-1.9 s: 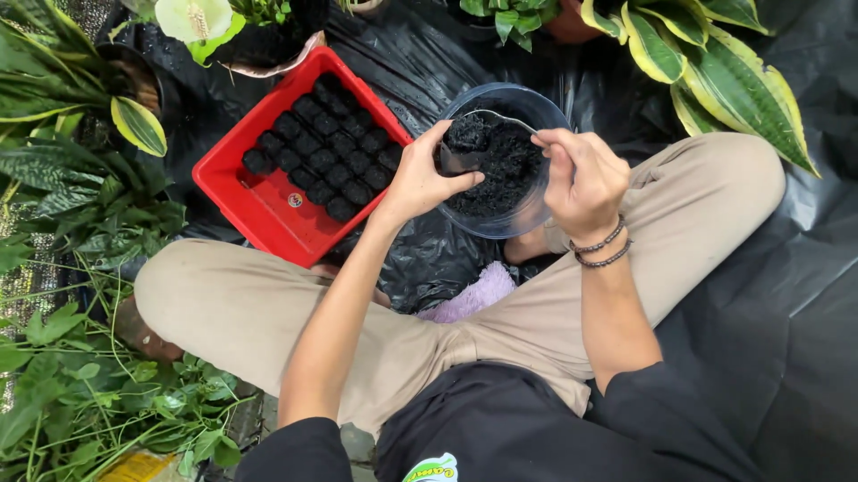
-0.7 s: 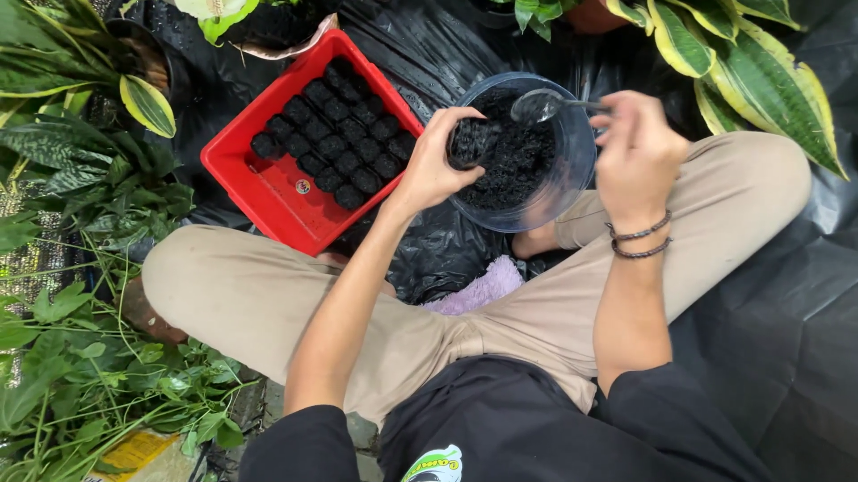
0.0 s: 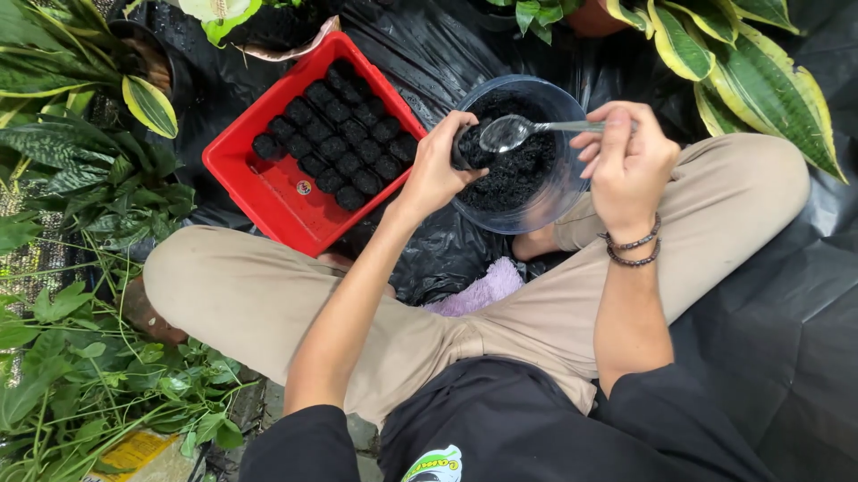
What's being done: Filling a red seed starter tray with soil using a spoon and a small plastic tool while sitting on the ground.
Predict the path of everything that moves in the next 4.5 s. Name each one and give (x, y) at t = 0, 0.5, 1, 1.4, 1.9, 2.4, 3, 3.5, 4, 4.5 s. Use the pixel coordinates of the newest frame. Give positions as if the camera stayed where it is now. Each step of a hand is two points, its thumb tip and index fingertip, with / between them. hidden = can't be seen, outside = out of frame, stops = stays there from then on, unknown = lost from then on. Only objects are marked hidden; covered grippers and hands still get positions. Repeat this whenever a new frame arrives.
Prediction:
metal spoon: (531, 130) (520, 139) (516, 137) (515, 137) (514, 144) (518, 141) (512, 138) (509, 140) (513, 133) (527, 125)
left hand: (486, 174)/(479, 123) (472, 167)/(482, 120) (484, 171)/(480, 124) (480, 171)/(477, 125) (475, 178)/(489, 126) (476, 181)/(489, 129) (479, 176)/(475, 124) (487, 172)/(479, 128) (478, 166)/(473, 126) (466, 165)/(470, 117)
right hand: (619, 108)/(591, 120) (598, 112)/(571, 126) (590, 114)/(564, 128) (590, 113)/(564, 125) (583, 111)/(560, 128) (577, 107)/(556, 123) (583, 108)/(557, 124) (577, 109)/(553, 124) (584, 105)/(559, 119) (606, 101)/(580, 113)

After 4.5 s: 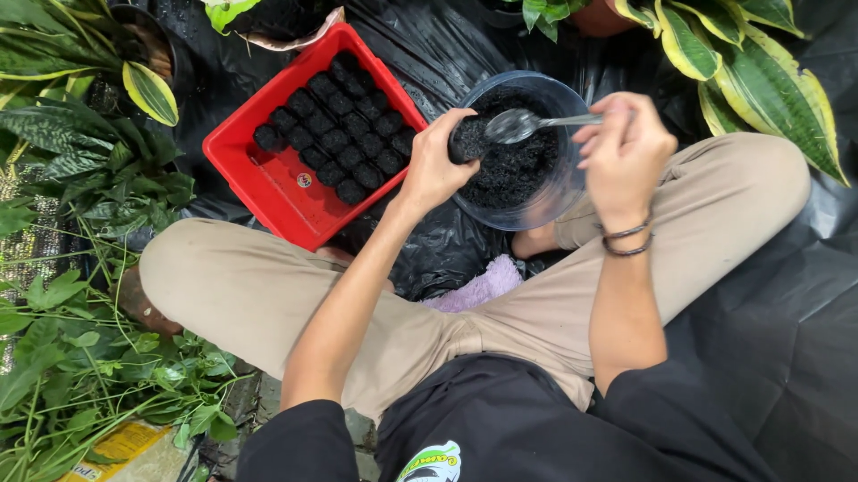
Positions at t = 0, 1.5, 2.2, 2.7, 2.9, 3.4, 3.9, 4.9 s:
metal spoon: (535, 123) (525, 166) (508, 169) stops
small soil-filled black seedling bag: (469, 139) (394, 136) (278, 190) (275, 175) (271, 175) (262, 174) (266, 162) (266, 162)
left hand: (474, 161)/(480, 113) (405, 157)/(384, 117) (298, 199)/(269, 184) (289, 187)/(268, 167) (283, 183)/(262, 168) (278, 184)/(240, 166) (255, 178)/(252, 162) (269, 104)/(277, 81)
right hand: (620, 100)/(592, 112) (527, 140)/(529, 132) (505, 131)/(517, 122) (516, 134)/(529, 124) (514, 138)/(527, 126) (518, 146)/(515, 132) (525, 138)/(527, 136) (485, 143)/(487, 119)

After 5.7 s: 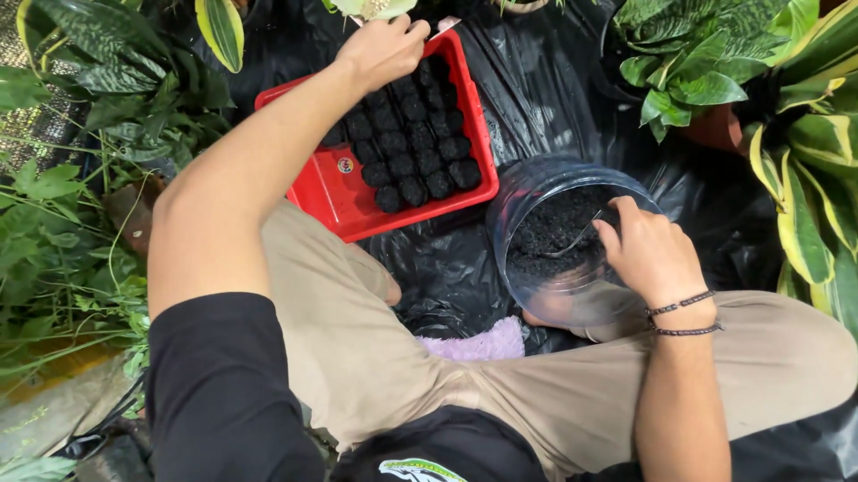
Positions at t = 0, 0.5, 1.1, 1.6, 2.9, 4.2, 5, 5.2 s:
empty black plastic seedling bag: hidden hidden hidden hidden (554, 193) (566, 178) (564, 173) (571, 186)
left hand: (409, 45)/(407, 43) (412, 39)/(414, 36) (416, 40)/(418, 27) (422, 30)/(426, 19) (520, 196)/(531, 169) (546, 199)/(553, 192) (550, 204)/(558, 199) (548, 197)/(556, 192)
right hand: (604, 226)/(620, 209) (601, 226)/(618, 210) (601, 224)/(617, 208) (601, 225)/(617, 210) (546, 222)/(567, 219) (558, 207)/(572, 204) (563, 210)/(578, 200) (575, 203)/(586, 193)

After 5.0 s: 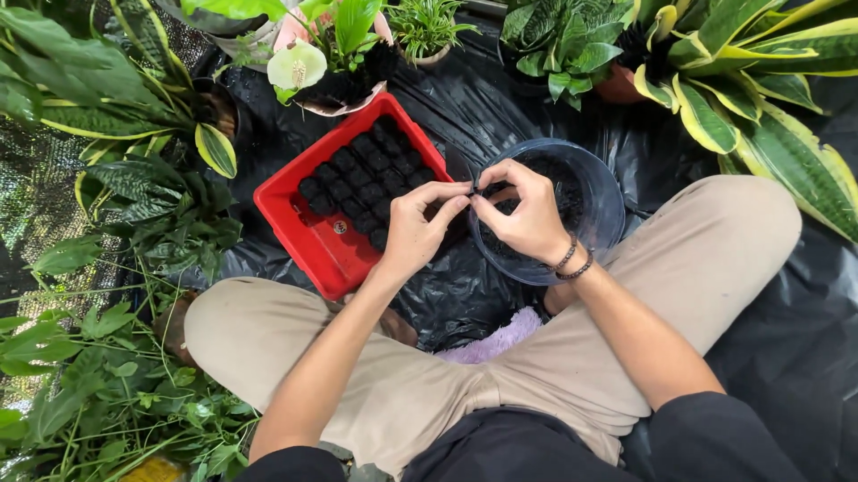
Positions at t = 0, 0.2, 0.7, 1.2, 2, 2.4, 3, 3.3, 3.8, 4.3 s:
empty black plastic seedling bag: (461, 169) (472, 176) (454, 178) (459, 202) (476, 192) (488, 176) (489, 160) (465, 182) (470, 194) (469, 194)
left hand: (463, 196)/(469, 190) (457, 191)/(463, 185) (452, 191)/(454, 188) (457, 195)/(460, 192) (463, 197)/(462, 194) (440, 178)/(439, 181) (373, 158)/(358, 149) (434, 160)/(448, 148) (440, 169)/(458, 161) (440, 172)/(459, 163)
right hand: (474, 196)/(480, 184) (483, 188)/(486, 177) (480, 183)/(494, 171) (468, 195)/(465, 185) (498, 170)/(497, 170) (506, 167)/(501, 165) (519, 161)/(514, 161) (495, 180)/(492, 180) (482, 193)/(487, 209) (487, 198)/(499, 220)

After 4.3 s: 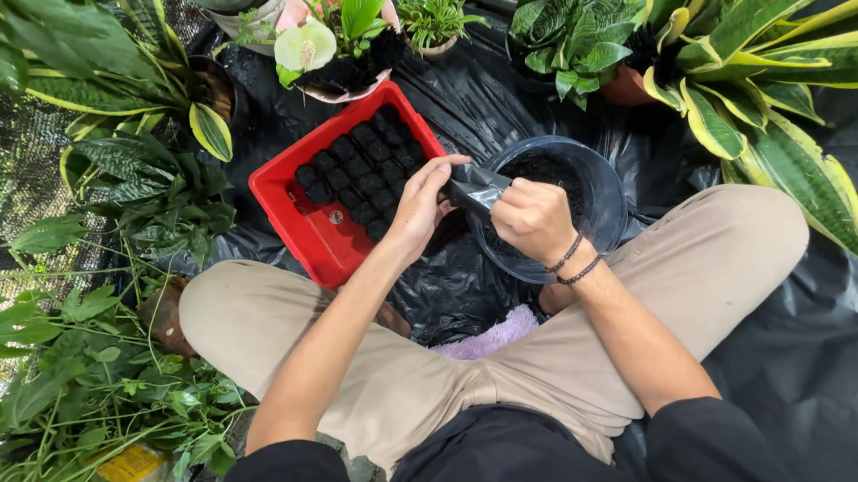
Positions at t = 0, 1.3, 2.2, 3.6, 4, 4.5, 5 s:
left hand: (447, 166)/(466, 158) (444, 175)/(459, 147) (452, 176)/(462, 147) (452, 175)/(471, 152) (471, 191)/(478, 151) (489, 202)/(478, 154) (489, 200)/(478, 151)

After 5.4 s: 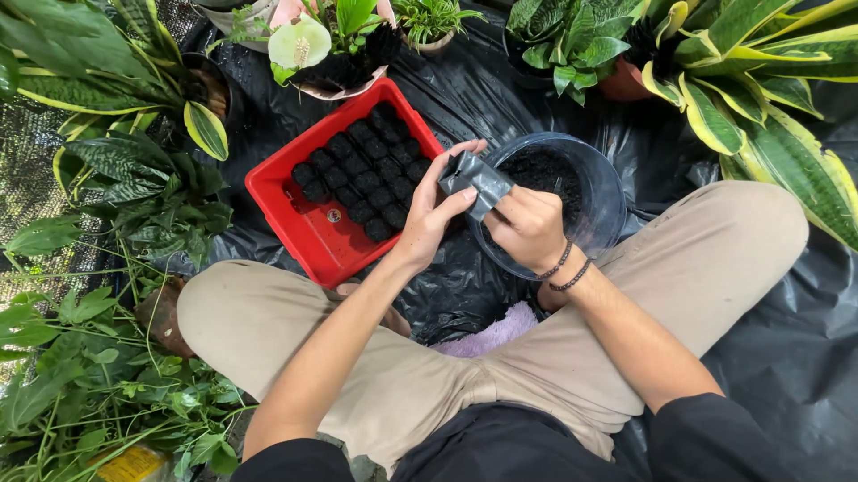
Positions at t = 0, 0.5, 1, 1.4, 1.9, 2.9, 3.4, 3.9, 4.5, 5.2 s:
left hand: (476, 188)/(472, 140) (469, 174)/(471, 141) (454, 161)/(471, 143) (442, 163)/(455, 138) (457, 159)/(464, 151) (447, 169)/(465, 136) stops

